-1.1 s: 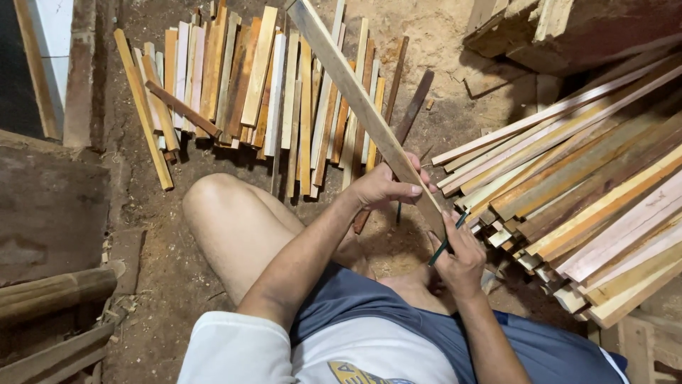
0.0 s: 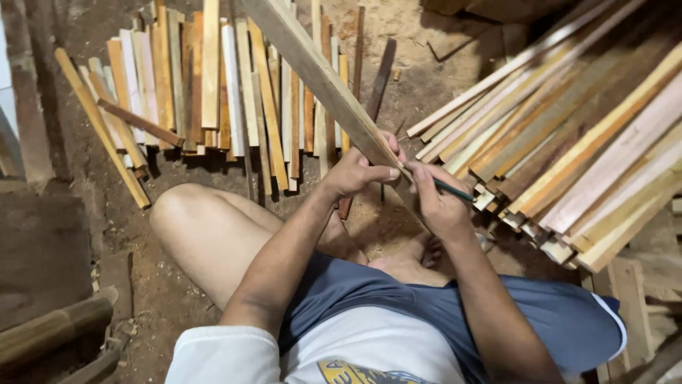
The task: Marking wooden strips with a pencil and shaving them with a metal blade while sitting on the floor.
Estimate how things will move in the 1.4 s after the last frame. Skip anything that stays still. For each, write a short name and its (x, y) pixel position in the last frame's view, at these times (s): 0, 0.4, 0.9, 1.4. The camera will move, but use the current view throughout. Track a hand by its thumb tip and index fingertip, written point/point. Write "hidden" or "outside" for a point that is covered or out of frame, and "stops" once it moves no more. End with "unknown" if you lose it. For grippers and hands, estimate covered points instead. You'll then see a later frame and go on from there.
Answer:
long pale wooden strip: (328, 91) (284, 74) (385, 127) (382, 125)
green pencil: (440, 185) (468, 203) (444, 124) (429, 126)
left hand: (404, 175)/(402, 148) (366, 144)/(354, 115) (413, 210)/(422, 185) (414, 209)/(423, 190)
right hand: (416, 165)/(405, 163) (448, 195)/(443, 194) (428, 101)/(416, 87) (405, 103)/(390, 100)

